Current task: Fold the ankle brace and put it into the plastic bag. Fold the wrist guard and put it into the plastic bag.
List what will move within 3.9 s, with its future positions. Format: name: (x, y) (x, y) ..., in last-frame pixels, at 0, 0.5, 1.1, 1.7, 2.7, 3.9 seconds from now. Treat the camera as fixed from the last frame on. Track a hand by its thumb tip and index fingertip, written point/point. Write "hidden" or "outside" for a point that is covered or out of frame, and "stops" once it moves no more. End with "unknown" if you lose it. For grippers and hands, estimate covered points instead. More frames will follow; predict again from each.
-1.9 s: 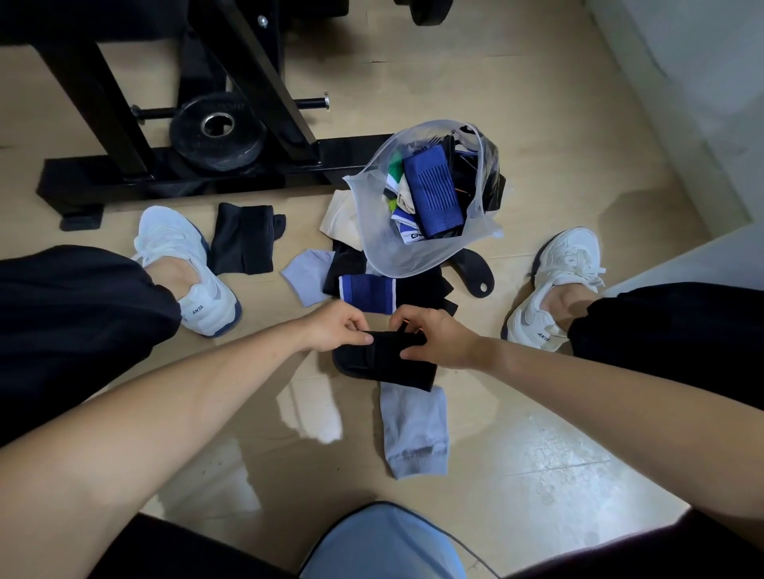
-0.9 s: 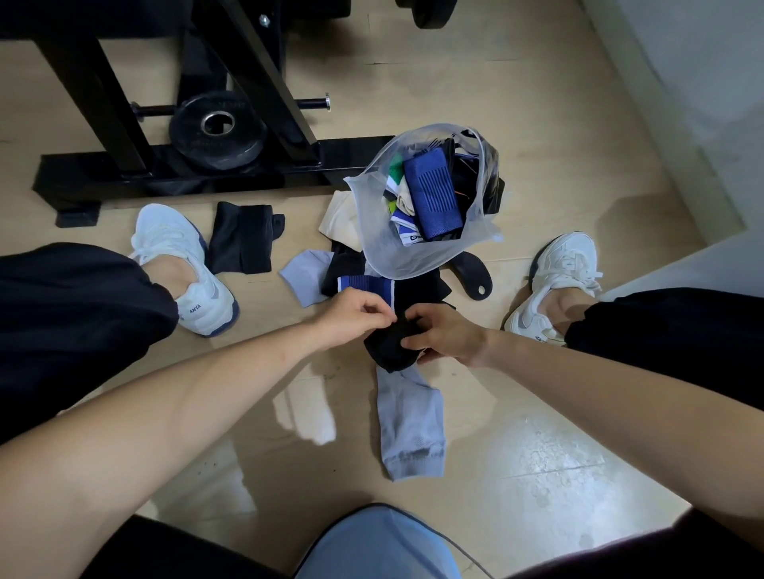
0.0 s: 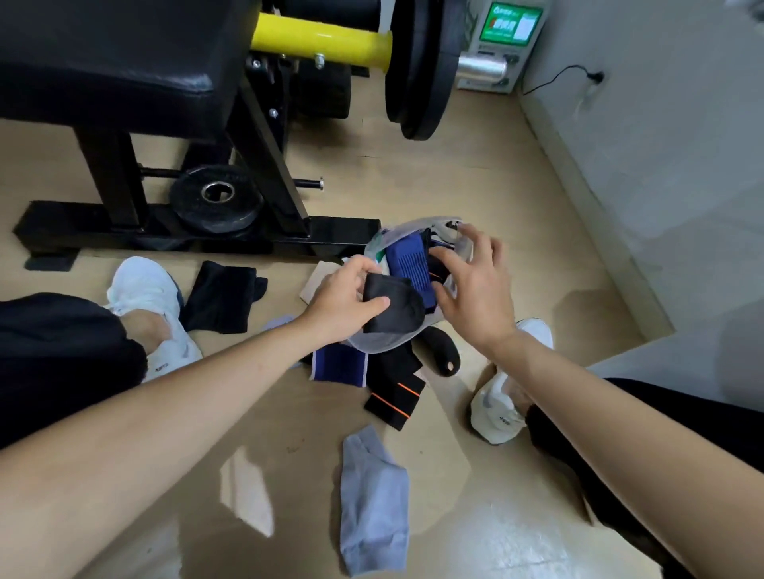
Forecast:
black ankle brace: (394, 304) (436, 263) (447, 266) (442, 267) (442, 267) hidden
light grey ankle brace: (374, 501) (374, 501) (374, 501) (374, 501) (374, 501) (372, 354)
translucent plastic bag: (412, 281) (415, 269) (430, 259) (412, 282) (419, 289) (419, 289)
left hand: (386, 301)/(382, 279) (423, 274)/(430, 255) (437, 273)/(432, 254) (434, 291)/(434, 285) (364, 445)/(367, 433) (338, 368)/(314, 368)
right hand: (441, 284)/(437, 251) (482, 266)/(460, 218) (492, 261)/(472, 208) (458, 277)/(450, 249) (393, 448)/(396, 432) (445, 330)/(446, 335)

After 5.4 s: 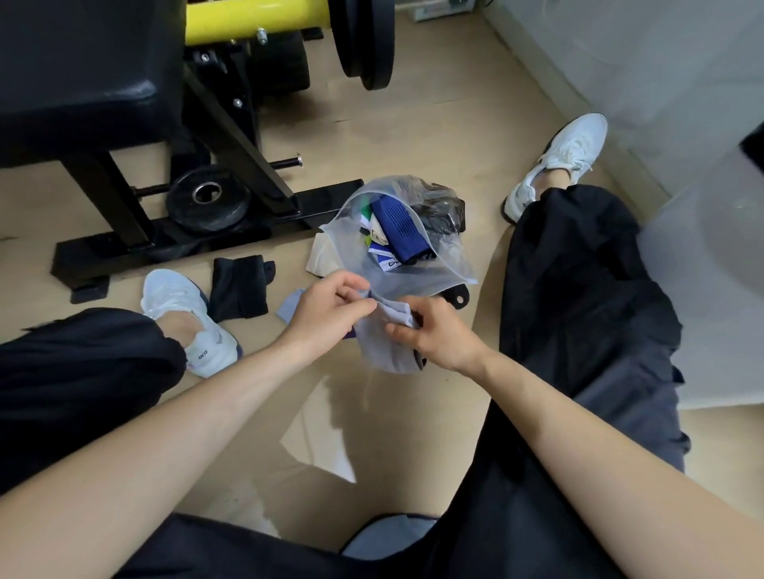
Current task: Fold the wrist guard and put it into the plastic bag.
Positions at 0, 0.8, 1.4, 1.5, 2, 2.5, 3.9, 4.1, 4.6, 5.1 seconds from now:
light grey ankle brace: (388, 331) (401, 321) (367, 314) (367, 316) (390, 306) (398, 311) (406, 223) stops
translucent plastic bag: (400, 233) (400, 233) (400, 233) (400, 233) (400, 233) (400, 233) (416, 228) (413, 230) (398, 237) (398, 237)
left hand: (372, 302)/(369, 289) (373, 314)/(363, 309) (342, 272)/(334, 259) (347, 274)/(340, 260) (369, 318)/(374, 289) (386, 313)/(397, 302) (415, 245)/(402, 212) (431, 239)/(411, 210) (372, 339)/(376, 337) (344, 322)/(339, 308)
right hand: (389, 328)/(400, 329) (407, 291)/(405, 287) (392, 322)/(385, 278) (391, 327)/(384, 290) (395, 319)/(404, 281) (409, 297)/(404, 276) (451, 222)/(439, 181) (447, 224)/(438, 180) (422, 251)/(417, 226) (424, 305)/(414, 286)

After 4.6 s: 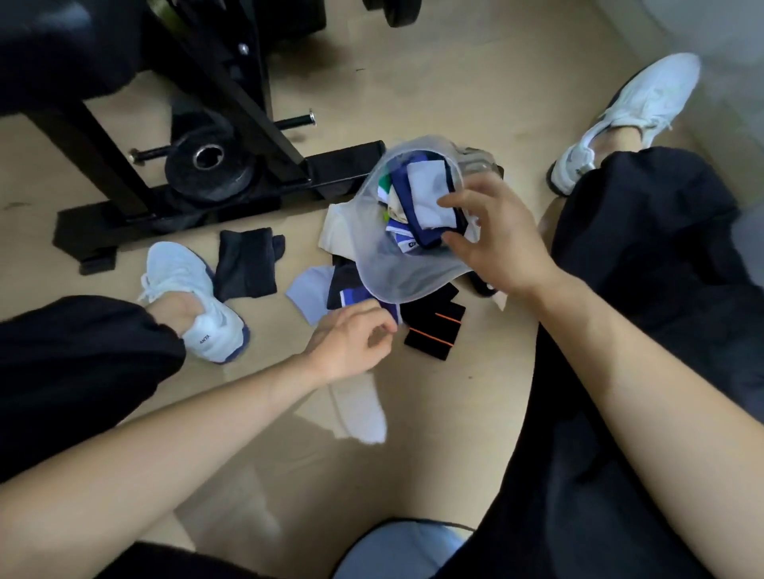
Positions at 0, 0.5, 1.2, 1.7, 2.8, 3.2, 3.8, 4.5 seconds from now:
blue wrist guard with white edges: (364, 300) (364, 300) (348, 337) (366, 309) (377, 291) (423, 232) (425, 199) (424, 198)
left hand: (385, 335)/(390, 332) (357, 307)/(352, 292) (337, 327)/(334, 323) (347, 281)/(330, 284) (374, 318)/(389, 288) (425, 255)/(427, 219) (440, 249)/(426, 208) (439, 375)/(444, 334)
right hand: (449, 235)/(443, 204) (447, 302)/(437, 278) (378, 346)/(373, 316) (395, 298)/(399, 285) (437, 263)/(440, 230) (482, 236)/(482, 181) (481, 228)/(475, 171) (474, 239)/(467, 198)

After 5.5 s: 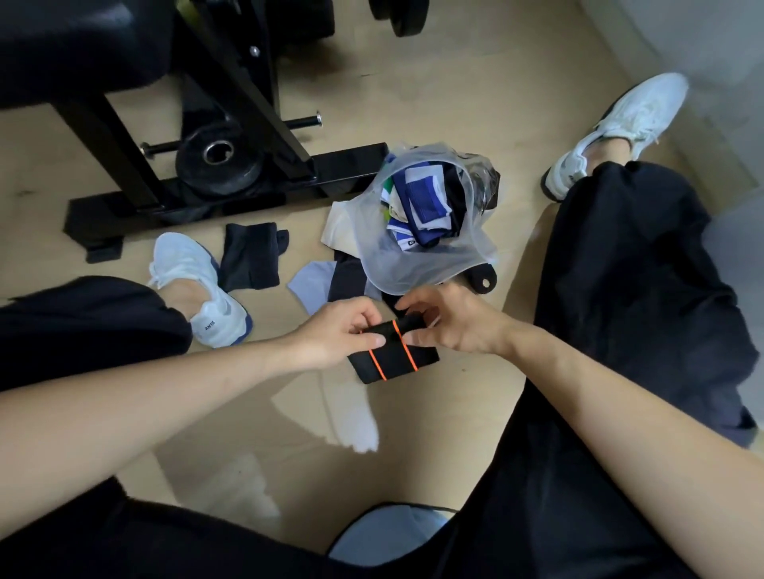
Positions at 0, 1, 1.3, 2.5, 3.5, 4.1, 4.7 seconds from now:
black wrist guard with orange stripes: (393, 349) (407, 275) (412, 272) (448, 210) (465, 217) (455, 222) (455, 222)
light grey ankle brace: (312, 284) (312, 284) (312, 284) (312, 284) (312, 284) (314, 271) (345, 301)
translucent plastic bag: (424, 217) (424, 217) (424, 217) (438, 204) (439, 211) (431, 212) (431, 212)
left hand: (379, 342)/(372, 333) (399, 274)/(393, 262) (396, 274)/(418, 260) (447, 230)/(451, 188) (461, 210)/(460, 198) (330, 291)/(327, 278) (322, 314)/(325, 315)
right hand: (403, 340)/(399, 310) (406, 276)/(420, 266) (399, 271)/(419, 267) (510, 208)/(497, 154) (502, 212)/(488, 157) (416, 269)/(406, 244) (371, 330)/(366, 301)

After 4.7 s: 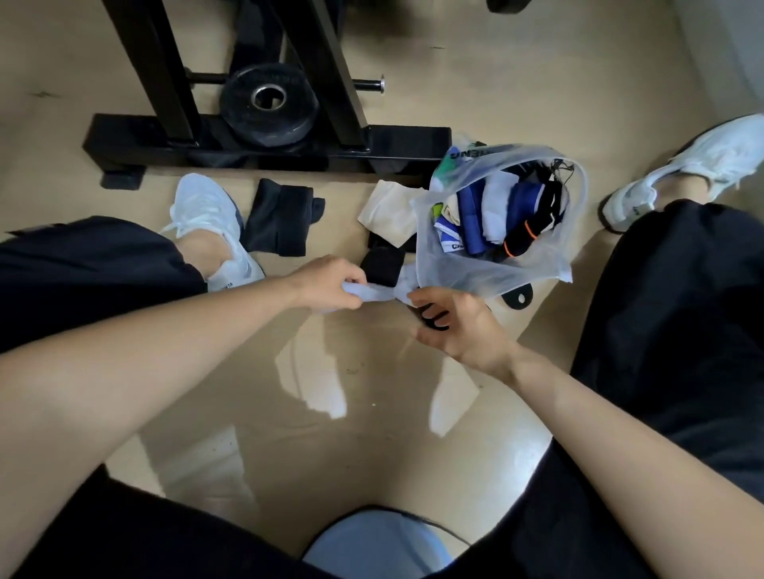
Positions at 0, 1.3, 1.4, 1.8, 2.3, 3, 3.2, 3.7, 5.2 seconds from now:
light grey ankle brace: (376, 290) (438, 330) (440, 337) (417, 310) (388, 303) (406, 307) (382, 294) (320, 294) (470, 271)
black wrap strap with thumb hole: (516, 295) hidden hidden (441, 349) (434, 340) (449, 334) (461, 342) (501, 373) (530, 471)
left hand: (352, 300)/(355, 302) (415, 335)/(438, 278) (423, 330)/(420, 306) (404, 317)/(403, 285) (389, 272)/(392, 262) (403, 300)/(401, 295) (361, 272)/(363, 275) (295, 248)/(293, 251) (383, 268)/(376, 281)
right hand: (409, 333)/(408, 299) (429, 314)/(426, 314) (426, 320)/(425, 315) (442, 307)/(450, 309) (439, 326)/(435, 318) (442, 310)/(435, 309) (451, 320)/(450, 324) (494, 355)/(493, 355) (571, 234)/(567, 237)

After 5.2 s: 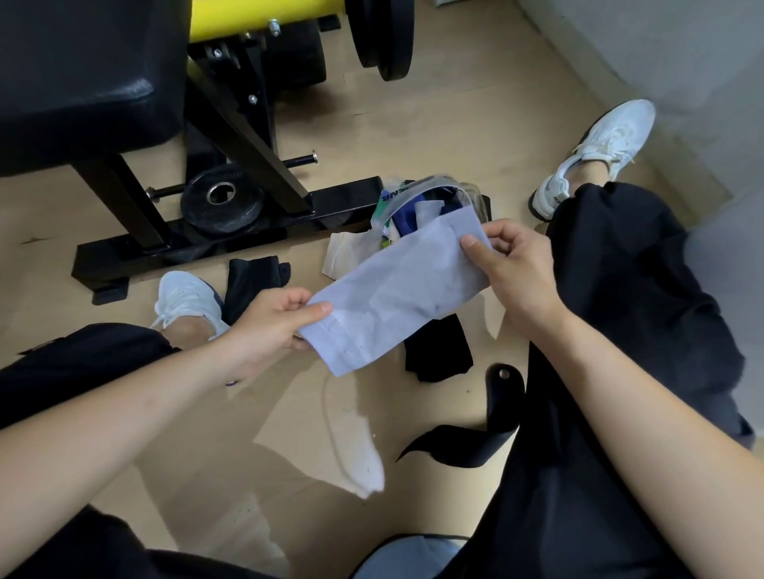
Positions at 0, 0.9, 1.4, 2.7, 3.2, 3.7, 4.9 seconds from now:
light grey ankle brace: (396, 290) (382, 307) (388, 320) (377, 299) (386, 306) (387, 317) (437, 231)
translucent plastic bag: (432, 209) (432, 209) (432, 209) (432, 209) (432, 209) (432, 209) (453, 223)
left hand: (330, 307)/(327, 319) (357, 291)/(373, 295) (356, 334)/(361, 305) (359, 318)/(354, 286) (362, 324)/(375, 295) (365, 308)/(373, 283) (444, 239)/(431, 213)
right hand: (467, 239)/(468, 242) (361, 337)/(374, 300) (403, 315)/(389, 284) (395, 315)/(390, 274) (395, 309)/(394, 279) (404, 299)/(393, 275) (504, 237)/(488, 178)

